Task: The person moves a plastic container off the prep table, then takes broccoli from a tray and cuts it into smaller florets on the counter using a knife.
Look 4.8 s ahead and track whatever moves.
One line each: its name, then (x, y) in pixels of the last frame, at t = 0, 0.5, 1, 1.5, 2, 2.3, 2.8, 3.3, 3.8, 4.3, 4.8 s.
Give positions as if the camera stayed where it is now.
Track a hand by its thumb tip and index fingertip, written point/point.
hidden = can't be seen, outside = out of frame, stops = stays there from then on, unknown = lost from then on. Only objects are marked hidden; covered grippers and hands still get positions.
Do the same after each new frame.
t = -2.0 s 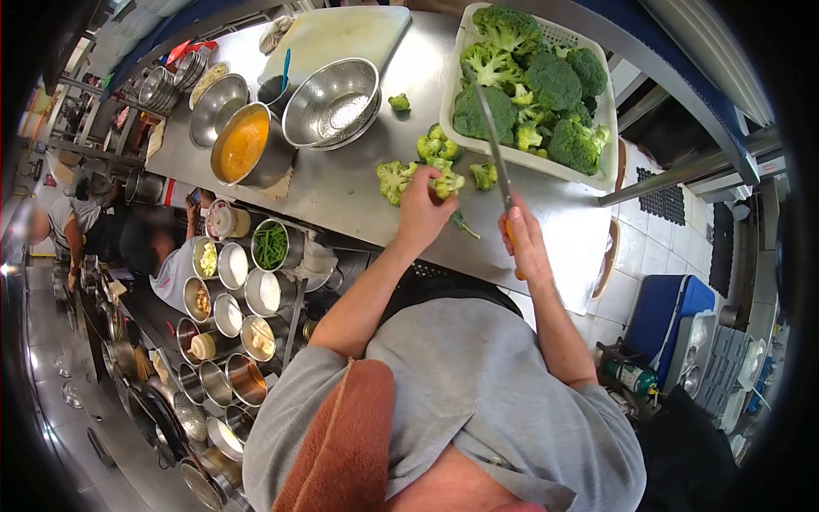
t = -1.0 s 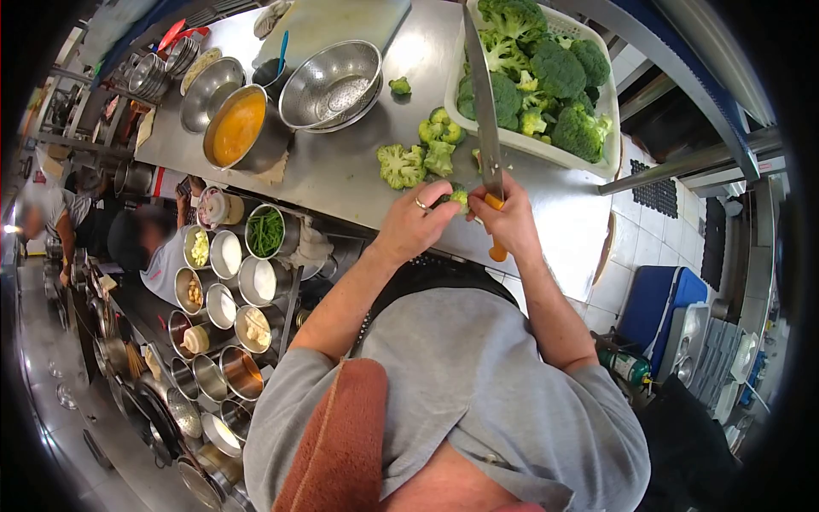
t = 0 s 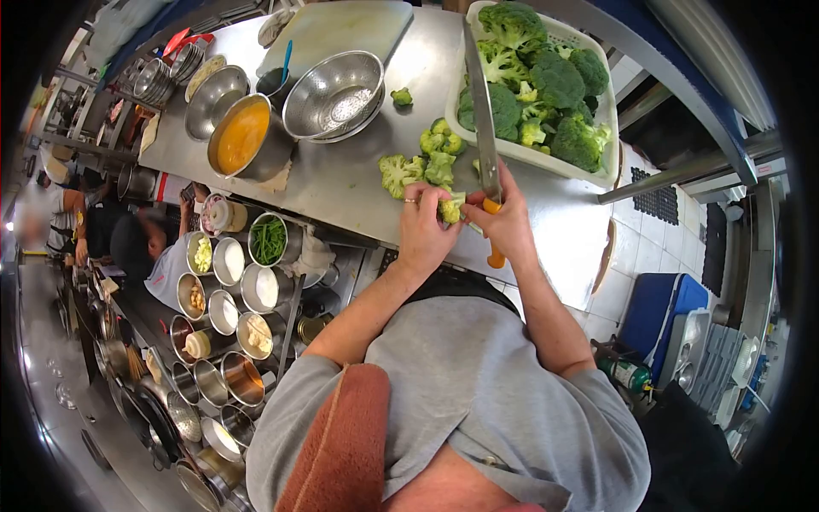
long knife with orange handle: (486, 141) (568, 160) (539, 166) (416, 175) (420, 175) (472, 140) (480, 143) (468, 146) (554, 162) (531, 158) (477, 122)
pale-stemmed broccoli floret: (450, 209) (540, 98) hidden hidden hidden hidden hidden hidden hidden hidden hidden
round broccoli floret: (477, 168) (477, 168) (482, 179) (430, 204) (434, 213) (433, 211) (443, 214) (443, 211) (511, 94) hidden hidden
light green broccoli floret: (433, 142) (433, 142) (433, 142) (433, 142) (433, 142) (433, 142) (433, 142) (433, 142) (431, 140) (429, 138) (440, 169)
left hand: (459, 214)/(443, 196) (510, 135)/(505, 105) (487, 195)/(484, 161) (434, 204)/(426, 182) (439, 221)/(427, 192) (441, 222)/(425, 188) (456, 230)/(442, 202) (453, 219)/(439, 195) (496, 115)/(473, 85) (428, 147)/(426, 130) (444, 189)/(432, 157)
right hand: (467, 208)/(491, 157) (533, 198)/(542, 190) (526, 212)/(540, 184) (460, 221)/(455, 181) (449, 215)/(450, 185) (455, 206)/(480, 150) (465, 199)/(482, 151) (468, 209)/(475, 164) (512, 206)/(525, 201) (508, 207)/(519, 181) (456, 181)/(474, 135)

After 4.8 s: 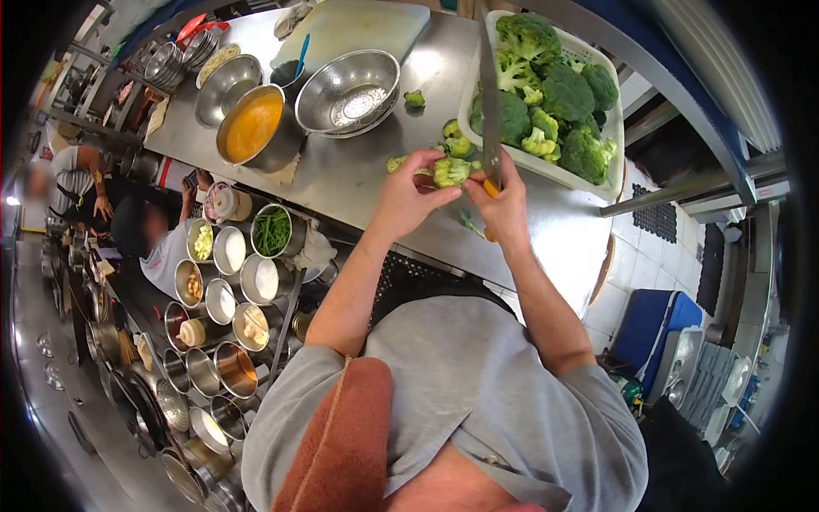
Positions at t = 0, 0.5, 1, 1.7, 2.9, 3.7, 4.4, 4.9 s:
long knife with orange handle: (490, 128) (524, 137) (504, 142) (505, 143) (573, 181) (527, 160) (487, 132) (492, 140)
light green broccoli floret: (450, 172) (462, 192) (470, 201) (461, 201) hidden hidden hidden hidden
yellow-green broccoli floret: (459, 146) (459, 146) (459, 146) (459, 146) (459, 146) (442, 131) (453, 198) (458, 192)
left hand: (454, 191)/(444, 159) (462, 203)/(468, 180) (463, 212)/(469, 198) (462, 209)/(454, 191) (446, 133)/(442, 110) (450, 141)/(446, 130) (451, 216)/(454, 187) (455, 207)/(456, 178)
right hand: (466, 183)/(486, 141) (480, 188)/(503, 152) (485, 201)/(519, 151) (483, 203)/(502, 162) (531, 211)/(547, 202) (506, 205)/(528, 180) (473, 193)/(474, 184) (477, 203)/(477, 187)

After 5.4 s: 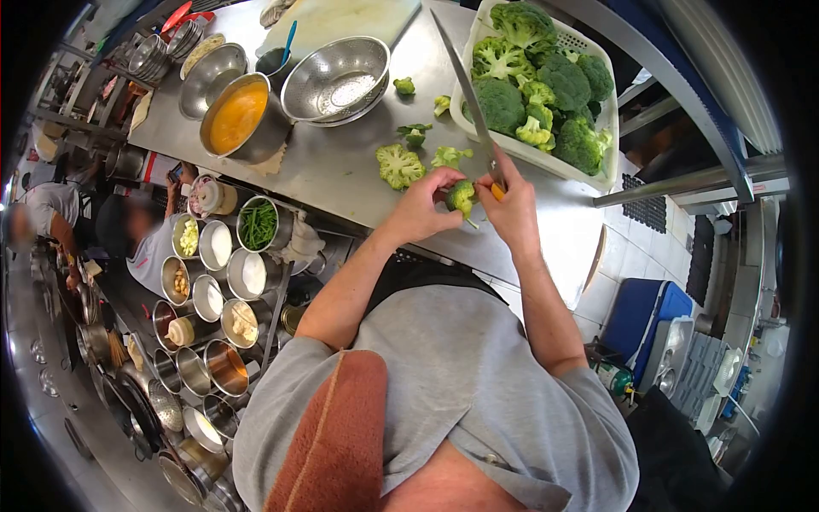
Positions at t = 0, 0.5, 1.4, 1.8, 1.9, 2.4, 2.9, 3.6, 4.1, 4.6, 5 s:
long knife with orange handle: (480, 128) (486, 139) (477, 145) (483, 124) (506, 126) (546, 173) (527, 165) (442, 150) (503, 136) (537, 159) (496, 115)
yellow-green broccoli floret: (461, 196) (451, 166) (470, 168) (479, 197) (455, 173) hidden hidden hidden hidden hidden hidden
small pale broccoli floret: (442, 105) (442, 105) (442, 105) (442, 105) (442, 105) (442, 105) (427, 109) (435, 165) (418, 142) (428, 112) (441, 177)
small dark broccoli floret: (404, 87) (404, 87) (404, 87) (404, 87) (404, 87) (404, 87) (404, 87) (404, 87) (404, 87) (424, 87) (458, 157)
left hand: (459, 216)/(465, 179) (442, 177)/(444, 155) (461, 178)/(466, 150) (466, 201)/(470, 171) (451, 183)/(451, 157) (423, 94)/(426, 83) (421, 97)/(422, 96) (444, 172)/(442, 159) (433, 149)/(431, 138) (426, 92)/(428, 82) (439, 149)/(451, 143)
right hand: (480, 187)/(488, 143) (492, 183)/(499, 168) (495, 189)/(498, 159) (498, 164)/(500, 149) (517, 167)/(516, 153) (550, 203)/(543, 187) (531, 199)/(528, 181) (462, 202)/(469, 161) (510, 174)/(517, 151) (542, 194)/(538, 177) (477, 160)/(490, 133)

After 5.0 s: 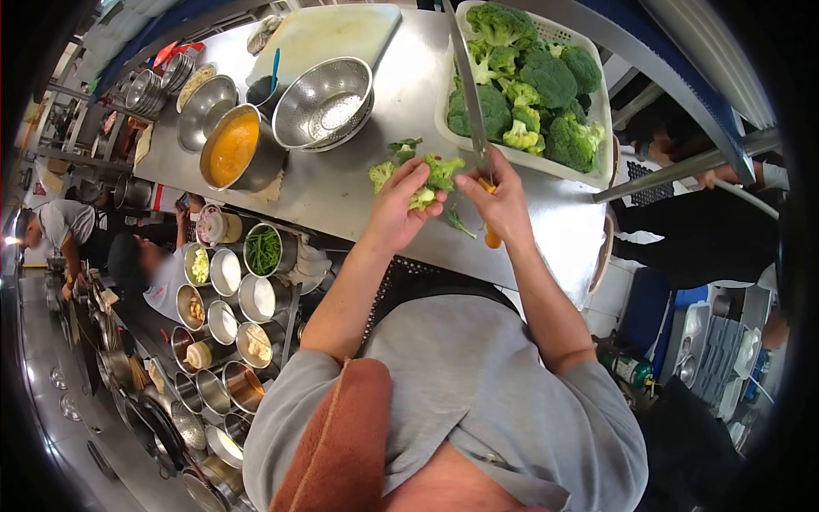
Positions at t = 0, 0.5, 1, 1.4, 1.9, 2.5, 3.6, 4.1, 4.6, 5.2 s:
long knife with orange handle: (476, 125) (454, 152) (481, 156) (553, 166) (539, 166) (547, 170) (442, 141) (545, 107) (470, 135) (421, 204)
small pale broccoli floret: (422, 197) (433, 203) (445, 197) hidden hidden hidden hidden hidden hidden hidden
small dark broccoli floret: (442, 173) (451, 184) (463, 190) (519, 72) hidden hidden hidden hidden hidden hidden
large broccoli floret: (383, 175) (383, 175) (383, 175) (383, 175) (383, 175) (383, 175) (400, 192) (383, 174) (369, 208) (369, 207)
leafy broccoli sprig: (404, 151) (404, 151) (404, 151) (406, 150) (408, 149) (490, 82) hidden hidden hidden hidden
left hand: (421, 168)/(434, 159) (444, 187)/(447, 172) (465, 199)/(468, 184) (522, 78)/(524, 63) (409, 154)/(409, 145) (492, 88)/(495, 70) (422, 202)/(419, 179) (415, 180)/(388, 147) (391, 213)/(388, 178) (399, 217)/(386, 201)
right hand: (460, 174)/(473, 144) (478, 200)/(474, 172) (489, 199)/(486, 179) (557, 192)/(536, 181) (538, 193)/(525, 180) (553, 195)/(521, 199) (431, 201)/(442, 163) (535, 132)/(540, 89) (493, 190)/(489, 168) (452, 237)/(447, 218)

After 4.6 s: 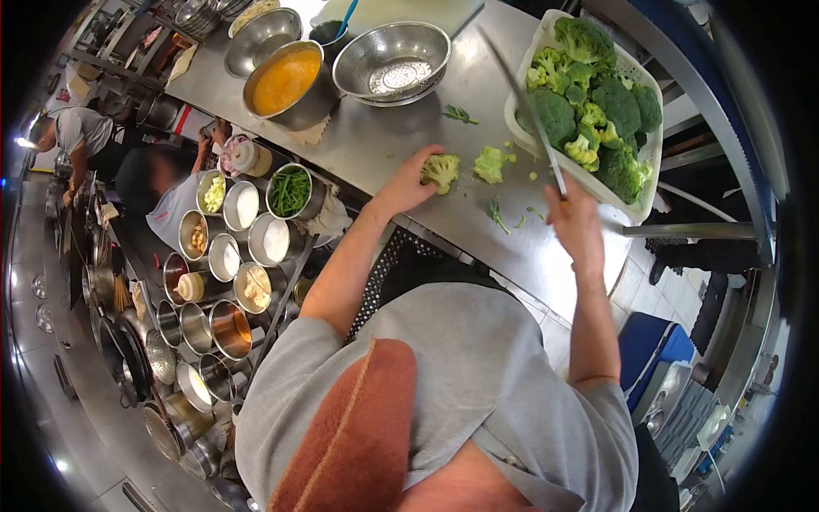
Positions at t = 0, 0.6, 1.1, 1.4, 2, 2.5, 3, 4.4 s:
long knife with orange handle: (540, 134) (472, 185) (460, 189) (466, 201) (469, 191) (469, 182) (459, 184) (475, 157)
large broccoli floret: (440, 172) (442, 173) (445, 171) (445, 168) (442, 169) (435, 160) (433, 167) (422, 158)
left hand: (436, 187)/(443, 151) (444, 193)/(436, 173) (447, 190)/(437, 169) (448, 191)/(437, 170) (445, 182)/(437, 162) (437, 175)/(428, 157) (434, 178)/(433, 165) (434, 165)/(433, 159)
right hand: (548, 192)/(549, 171) (495, 226)/(494, 206) (485, 234)/(481, 211) (493, 247)/(488, 223) (483, 218)/(485, 203) (488, 216)/(489, 200) (486, 224)/(483, 208) (485, 209)/(501, 191)

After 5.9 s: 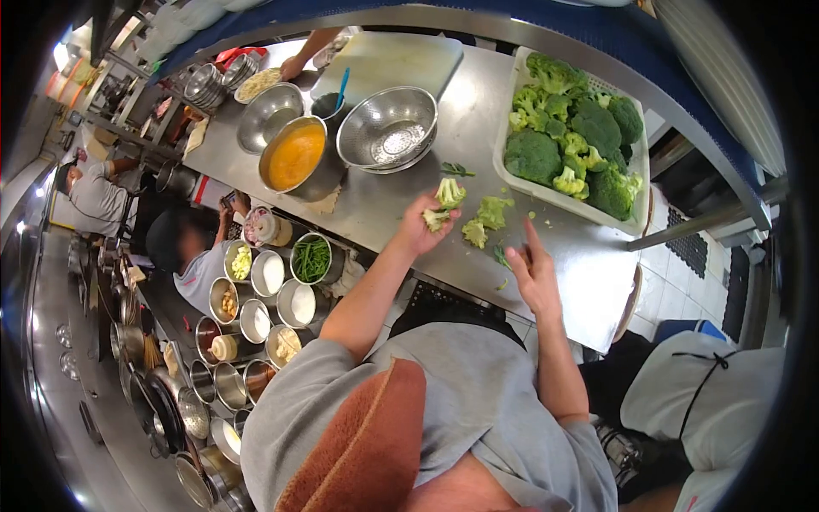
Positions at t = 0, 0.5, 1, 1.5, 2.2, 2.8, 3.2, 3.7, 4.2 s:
long knife with orange handle: (518, 237) (505, 223) (553, 213) (600, 228) (517, 204) (576, 233) (568, 229) (584, 211) (607, 268)
large broccoli floret: (436, 219) (440, 234) (482, 188) hidden hidden hidden hidden hidden hidden
cut broccoli wedge: (449, 193) (460, 215) (509, 167) hidden hidden hidden hidden hidden hidden
cut broccoli wedge: (475, 233) (475, 233) (475, 233) (475, 233) (471, 219) (525, 144) (525, 144) (517, 138) hidden
left hand: (434, 204)/(457, 187) (435, 211)/(469, 206) (497, 170)/(513, 164) (585, 148)/(594, 111) (472, 237)/(471, 205) (529, 160)/(535, 126) (519, 152)/(524, 127) (495, 159)/(515, 153) (502, 171)/(503, 152)
right hand: (514, 252)/(531, 221) (505, 233)/(504, 203) (561, 253)/(556, 232) (597, 266)/(591, 249) (531, 238)/(529, 222) (580, 272)/(579, 256) (573, 264)/(567, 248) (586, 245)/(580, 232) (598, 303)/(598, 287)

